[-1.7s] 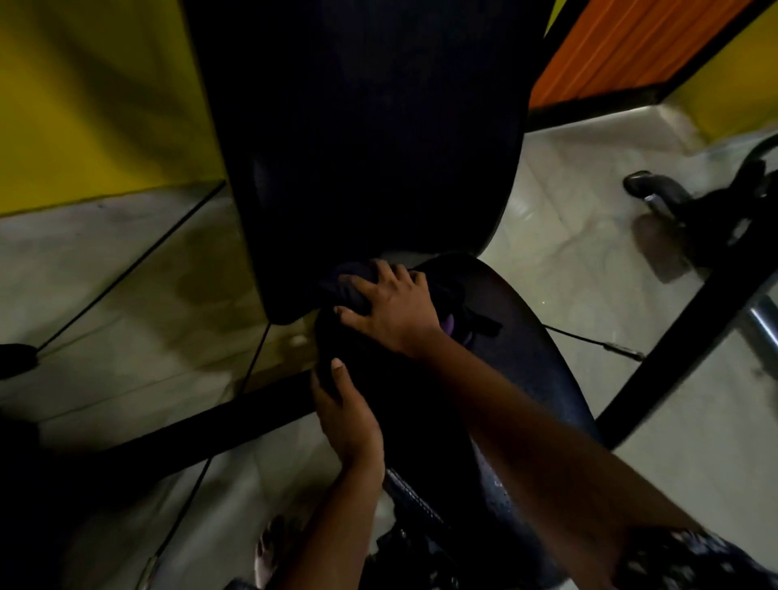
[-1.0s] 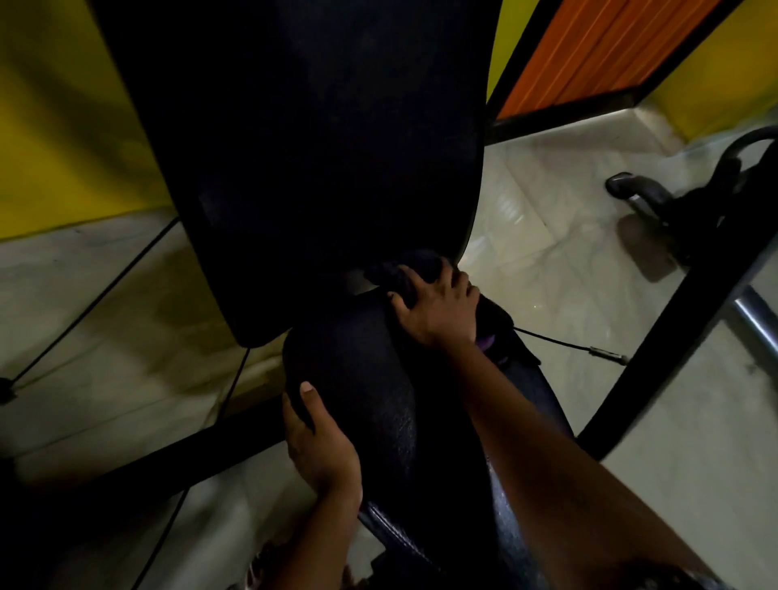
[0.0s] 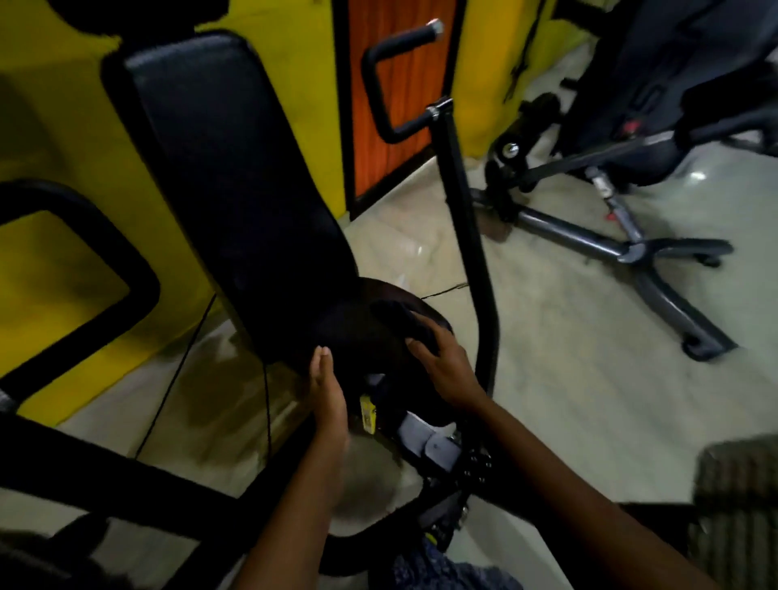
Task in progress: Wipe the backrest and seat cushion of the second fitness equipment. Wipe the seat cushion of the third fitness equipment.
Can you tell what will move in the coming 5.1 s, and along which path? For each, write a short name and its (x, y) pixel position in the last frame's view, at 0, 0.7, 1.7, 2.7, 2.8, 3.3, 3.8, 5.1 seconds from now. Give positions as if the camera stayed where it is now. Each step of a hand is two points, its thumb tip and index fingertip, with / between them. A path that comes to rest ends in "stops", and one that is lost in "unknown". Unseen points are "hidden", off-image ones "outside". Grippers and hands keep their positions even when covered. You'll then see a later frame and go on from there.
dark cleaning cloth: (411, 353) outside outside outside outside outside outside outside
left hand: (329, 355)/(323, 347) outside/(754, 437) outside outside outside outside outside outside
right hand: (413, 346)/(414, 317) outside outside outside outside outside outside outside

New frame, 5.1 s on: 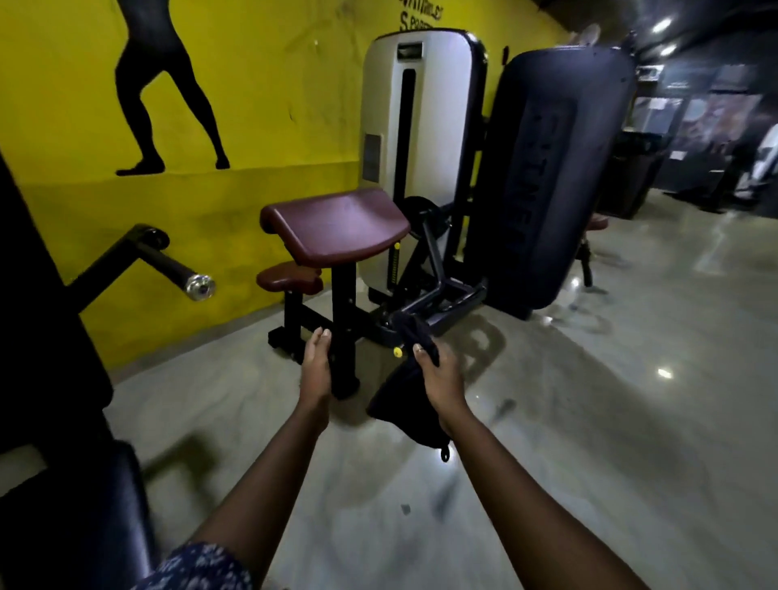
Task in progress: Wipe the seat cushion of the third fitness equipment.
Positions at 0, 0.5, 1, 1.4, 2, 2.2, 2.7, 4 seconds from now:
dark cleaning cloth: (411, 387) (381, 266) (331, 229) (317, 228) (305, 220) (318, 210) (335, 238) (360, 218)
left hand: (325, 334)/(321, 327) (329, 241)/(320, 245) (303, 223)/(293, 229) (285, 229)/(281, 237) (288, 231)/(278, 237) (293, 225)/(277, 234) (314, 227)/(295, 228) (331, 231)/(312, 225)
right hand: (415, 345)/(418, 336) (380, 245)/(381, 241) (317, 221)/(313, 213) (304, 236)/(292, 222) (290, 224)/(279, 215) (297, 205)/(292, 197) (322, 239)/(317, 225) (344, 211)/(345, 202)

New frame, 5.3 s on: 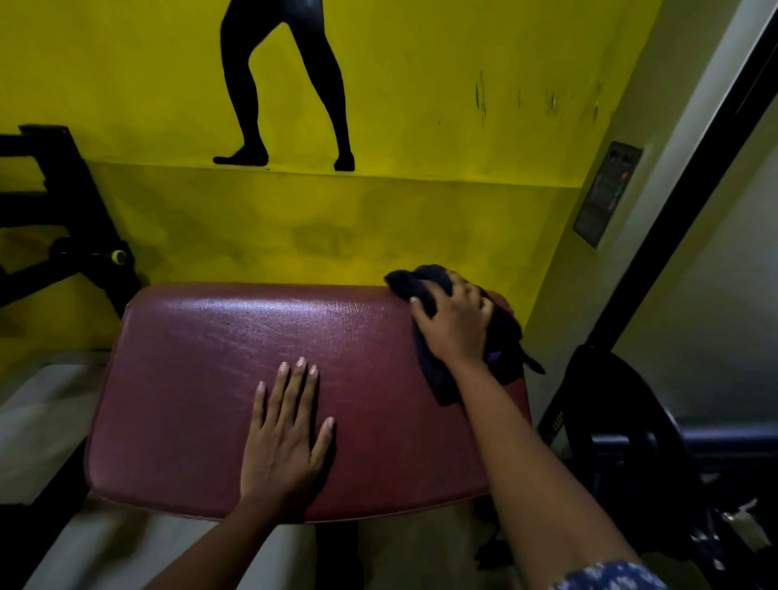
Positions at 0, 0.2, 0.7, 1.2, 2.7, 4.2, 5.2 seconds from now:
dark cleaning cloth: (462, 331) (486, 358) (496, 333) (517, 427) (373, 517) (262, 557) (110, 511)
left hand: (327, 412)/(308, 370) (327, 411)/(308, 370) (410, 399)/(397, 351) (412, 400)/(400, 351) (210, 454)/(238, 403) (218, 498)/(274, 482) (76, 449)/(141, 444)
right hand: (421, 302)/(431, 284) (442, 336)/(460, 313) (471, 302)/(486, 284) (504, 379)/(531, 353) (394, 475)/(440, 486) (268, 473)/(252, 429) (148, 414)/(158, 368)

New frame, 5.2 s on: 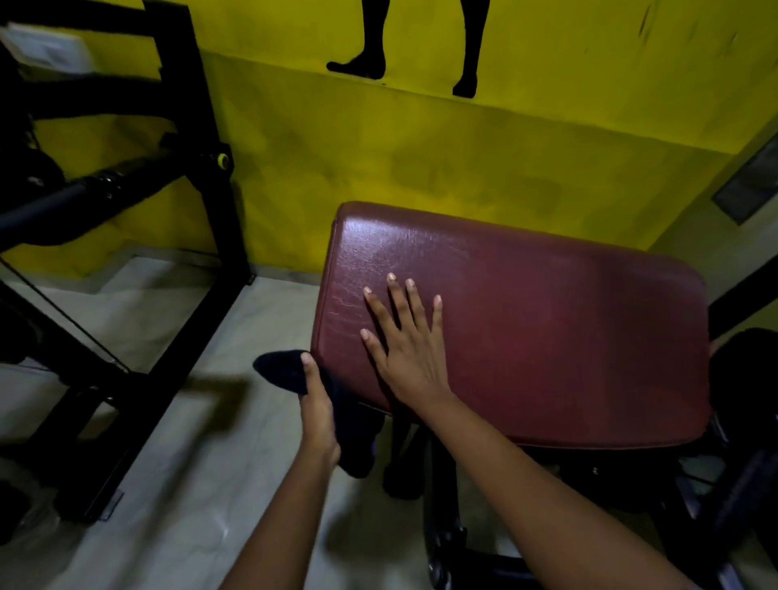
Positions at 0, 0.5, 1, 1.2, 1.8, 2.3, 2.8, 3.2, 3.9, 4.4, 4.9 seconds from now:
dark cleaning cloth: (334, 401) (314, 271) (309, 337) (299, 376) (397, 308) (418, 278) (404, 294) (532, 292) (608, 319) (643, 374) (614, 314)
left hand: (317, 347)/(340, 350) (341, 217)/(355, 247) (327, 280)/(319, 292) (296, 307)/(294, 319) (326, 260)/(334, 262) (328, 269)/(319, 268) (345, 278)/(322, 261) (440, 320)/(426, 282) (442, 323)/(425, 284) (541, 343)/(525, 300) (548, 349)/(529, 304)
right hand: (368, 326)/(374, 285) (360, 316)/(369, 275) (359, 312)/(368, 272) (347, 310)/(365, 267) (373, 283)/(402, 242) (382, 257)/(386, 220) (367, 270)/(375, 232) (500, 260)/(516, 232) (575, 274)/(601, 251) (613, 336)/(630, 302) (578, 283)/(578, 253)

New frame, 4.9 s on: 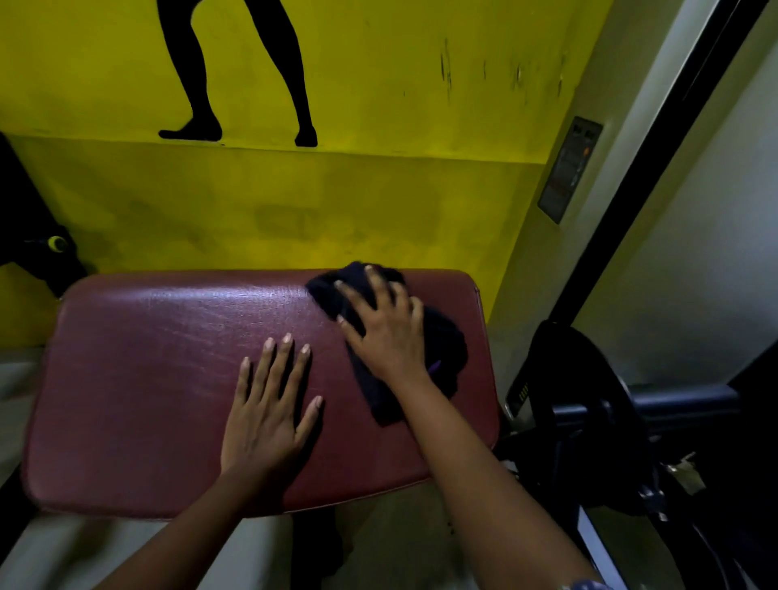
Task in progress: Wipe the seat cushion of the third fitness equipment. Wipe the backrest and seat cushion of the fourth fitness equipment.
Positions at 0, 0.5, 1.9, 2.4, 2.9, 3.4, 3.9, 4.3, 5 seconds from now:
dark cleaning cloth: (391, 338) (470, 368) outside outside (84, 278) (185, 207) (286, 212) (349, 220) (373, 249)
left hand: (316, 393)/(300, 347) (316, 393)/(300, 345) outside outside (9, 212)/(26, 214) (155, 167)/(165, 170) (276, 168)/(288, 170) (367, 181)/(379, 186) (449, 250)/(467, 270)
right hand: (344, 316)/(348, 284) (452, 344)/(481, 315) outside outside (102, 236)/(134, 232) (201, 179)/(226, 185) (301, 189)/(317, 193) (364, 207)/(379, 211) (374, 237)/(372, 246)

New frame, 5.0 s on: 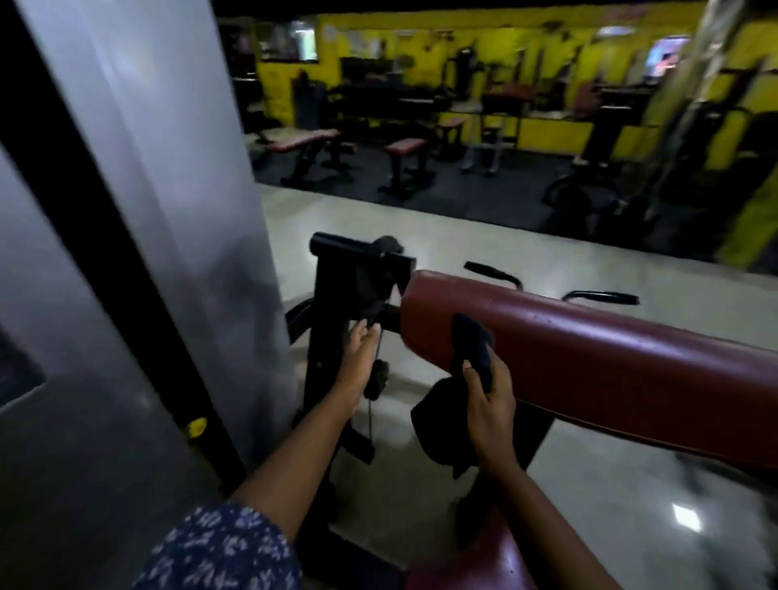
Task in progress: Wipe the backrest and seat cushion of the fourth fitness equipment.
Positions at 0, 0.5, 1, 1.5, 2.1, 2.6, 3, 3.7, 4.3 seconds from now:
dark cleaning cloth: (452, 401) (422, 310) (477, 335) (502, 332) (617, 360) (651, 369) (606, 380) (687, 379) outside
left hand: (375, 328)/(367, 320) (404, 288)/(429, 298) (402, 287)/(425, 303) (417, 304)/(407, 290) (515, 315)/(512, 292) (511, 317)/(508, 291) (575, 328)/(573, 299) (627, 361)/(607, 323) (705, 373)/(671, 333)
right hand: (467, 365)/(480, 342) (411, 305)/(427, 273) (456, 313)/(484, 292) (472, 299)/(497, 290) (593, 314)/(616, 309) (634, 308)/(654, 305) (587, 347)/(610, 334) (661, 326)/(670, 313) (766, 362)/(776, 343)

